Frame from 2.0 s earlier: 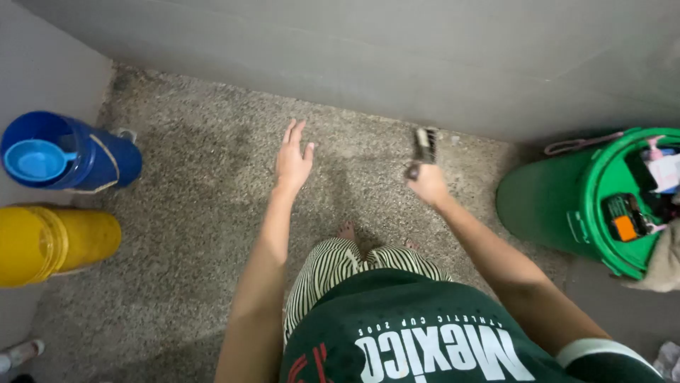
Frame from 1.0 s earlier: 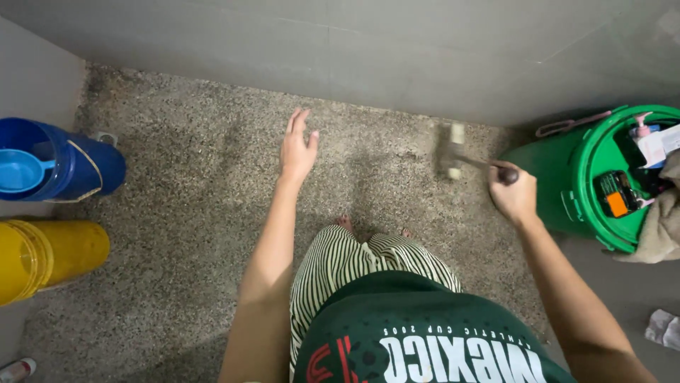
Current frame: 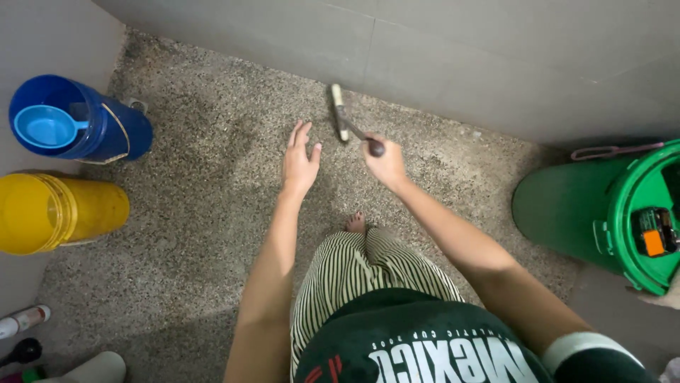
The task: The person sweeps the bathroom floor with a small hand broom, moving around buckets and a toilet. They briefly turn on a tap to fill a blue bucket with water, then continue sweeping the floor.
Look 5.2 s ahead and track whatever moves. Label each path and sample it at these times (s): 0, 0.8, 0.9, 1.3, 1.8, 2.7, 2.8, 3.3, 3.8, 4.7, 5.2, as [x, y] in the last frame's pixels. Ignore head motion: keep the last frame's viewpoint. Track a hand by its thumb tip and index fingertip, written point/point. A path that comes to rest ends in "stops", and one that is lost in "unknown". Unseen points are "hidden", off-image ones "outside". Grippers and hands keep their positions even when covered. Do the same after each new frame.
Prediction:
long-handled scrub broom with cream head: [351, 126] [513, 181] [510, 179] [416, 141] [301, 132] [393, 140] [370, 136] [335, 128] [323, 127] [270, 115] [295, 116]
left hand: [318, 147]/[308, 123] [357, 143]/[349, 118] [353, 147]/[342, 123] [320, 148]/[308, 126] [269, 136]/[256, 113] [254, 137]/[245, 114] [251, 139]/[245, 117] [246, 133]/[236, 110] [223, 147]/[209, 127] [197, 147]/[180, 131] [196, 151]/[181, 136]
right hand: [365, 147]/[363, 138] [523, 184]/[525, 175] [507, 177]/[511, 177] [400, 169]/[402, 162] [335, 152]/[332, 143] [390, 173]/[388, 163] [368, 174]/[365, 172] [365, 160]/[362, 150] [309, 145]/[313, 144] [310, 107]/[310, 108] [287, 121]/[293, 123]

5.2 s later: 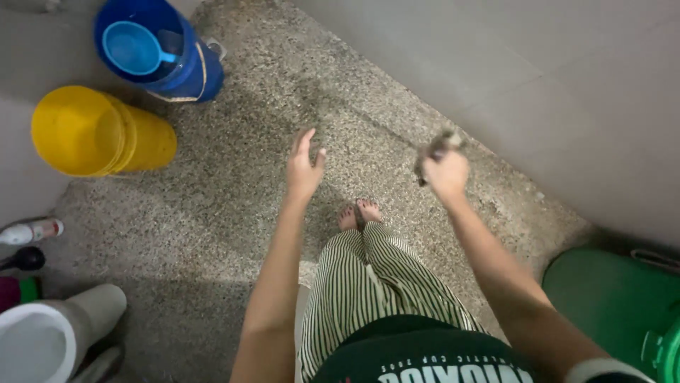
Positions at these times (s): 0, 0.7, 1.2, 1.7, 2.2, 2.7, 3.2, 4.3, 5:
long-handled scrub broom with cream head: [438, 151] [433, 148] [559, 280] [608, 349] [533, 285] [516, 286] outside [594, 355] outside
left hand: [323, 152]/[310, 130] [377, 141]/[375, 115] [491, 202]/[502, 178] [542, 268]/[555, 246] [507, 257]/[521, 236] [493, 244]/[508, 224] [546, 324]/[570, 317] [595, 344]/[616, 330] [611, 353]/[637, 347]
right hand: [429, 154]/[430, 155] [480, 173]/[475, 179] [600, 328]/[595, 320] [606, 376]/[607, 372] [524, 316]/[525, 307] [533, 341]/[531, 330] outside [580, 370]/[572, 360] outside

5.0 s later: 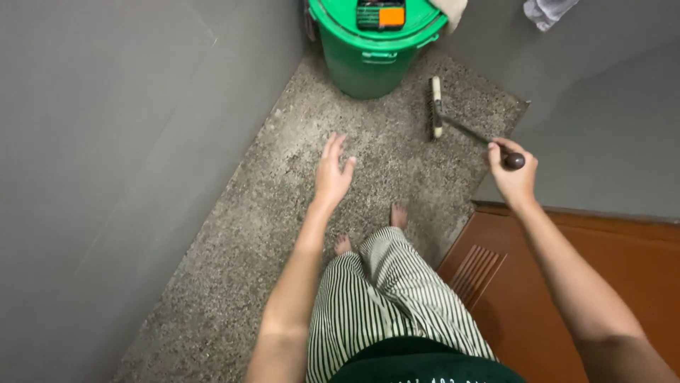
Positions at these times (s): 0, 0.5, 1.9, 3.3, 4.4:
long-handled scrub broom with cream head: [464, 129] [477, 66] [485, 166] [414, 184] [281, 232]
left hand: [352, 160]/[343, 136] [396, 110]/[384, 86] [327, 146]/[314, 123] [300, 174]/[283, 154] [260, 217]/[242, 204]
right hand: [491, 145]/[493, 142] [495, 85]/[495, 78] [542, 167]/[533, 168] [471, 187]/[464, 184] [304, 240]/[304, 237]

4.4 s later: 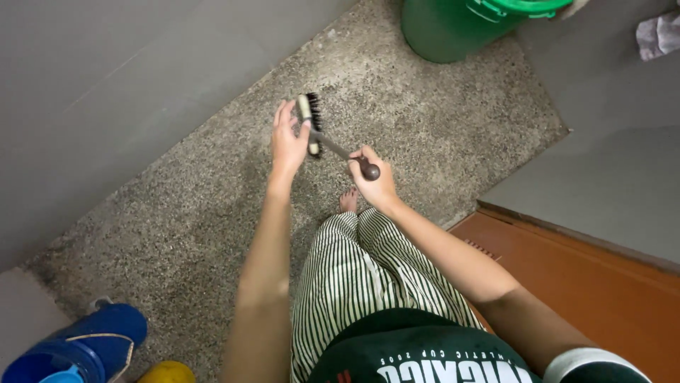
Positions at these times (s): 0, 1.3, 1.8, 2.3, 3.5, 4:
long-handled scrub broom with cream head: [330, 145] [276, 157] [374, 58] [291, 100] [260, 119] [187, 205]
left hand: [307, 123]/[293, 100] [227, 144]/[190, 131] [236, 143]/[194, 136] [238, 182]/[200, 183] [190, 213]/[155, 227] [162, 259]/[130, 276]
right hand: [352, 161]/[351, 159] [314, 146]/[310, 146] [411, 40]/[406, 41] [295, 129]/[303, 127] [261, 110]/[271, 108] [193, 168]/[194, 171]

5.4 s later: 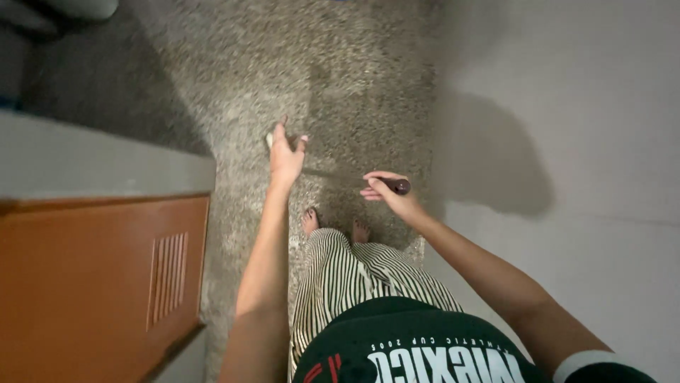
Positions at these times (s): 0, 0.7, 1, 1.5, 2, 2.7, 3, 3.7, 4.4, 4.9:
long-handled scrub broom with cream head: [329, 176] [337, 161] [338, 143] [276, 204] [263, 218] [304, 102] [264, 148] [246, 156] [251, 117] [292, 101]
left hand: [304, 140]/[283, 117] [254, 177]/[225, 163] [242, 198]/[214, 185] [225, 239]/[198, 230] [215, 234]/[181, 233] [226, 203]/[197, 206] [216, 206]/[187, 208] [192, 196]/[165, 195] [198, 170]/[172, 166] [216, 135]/[193, 125]
right hand: [374, 181]/[366, 179] [381, 140]/[376, 138] [367, 139]/[364, 138] [316, 190]/[310, 190] [281, 195]/[277, 195] [327, 87]/[323, 90] [294, 126]/[288, 129] [277, 114]/[275, 118] [293, 111]/[288, 111] [337, 65]/[335, 68]

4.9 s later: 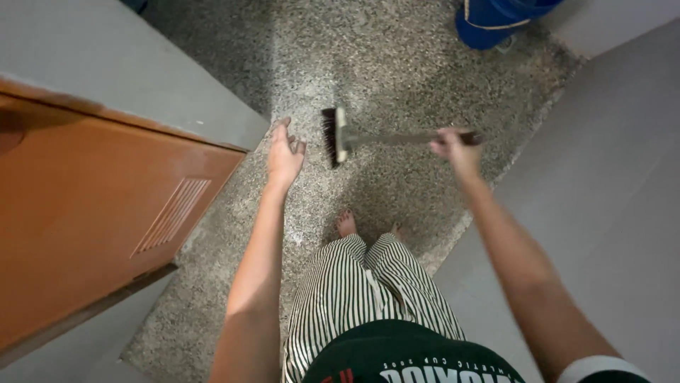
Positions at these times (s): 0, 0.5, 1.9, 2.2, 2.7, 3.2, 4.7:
long-handled scrub broom with cream head: [385, 138] [446, 115] [506, 112] [462, 121] [563, 64] [578, 123] [597, 108]
left hand: [303, 141]/[287, 119] [347, 120]/[334, 92] [440, 111]/[426, 82] [438, 93]/[427, 62] [433, 60]/[429, 26] [471, 39]/[466, 6] [481, 31]/outside
right hand: [448, 134]/[443, 134] [486, 133]/[480, 131] [561, 117]/[553, 112] [517, 106]/[512, 103] [583, 82]/[582, 76] [669, 135]/[659, 131] [621, 93]/[620, 106]

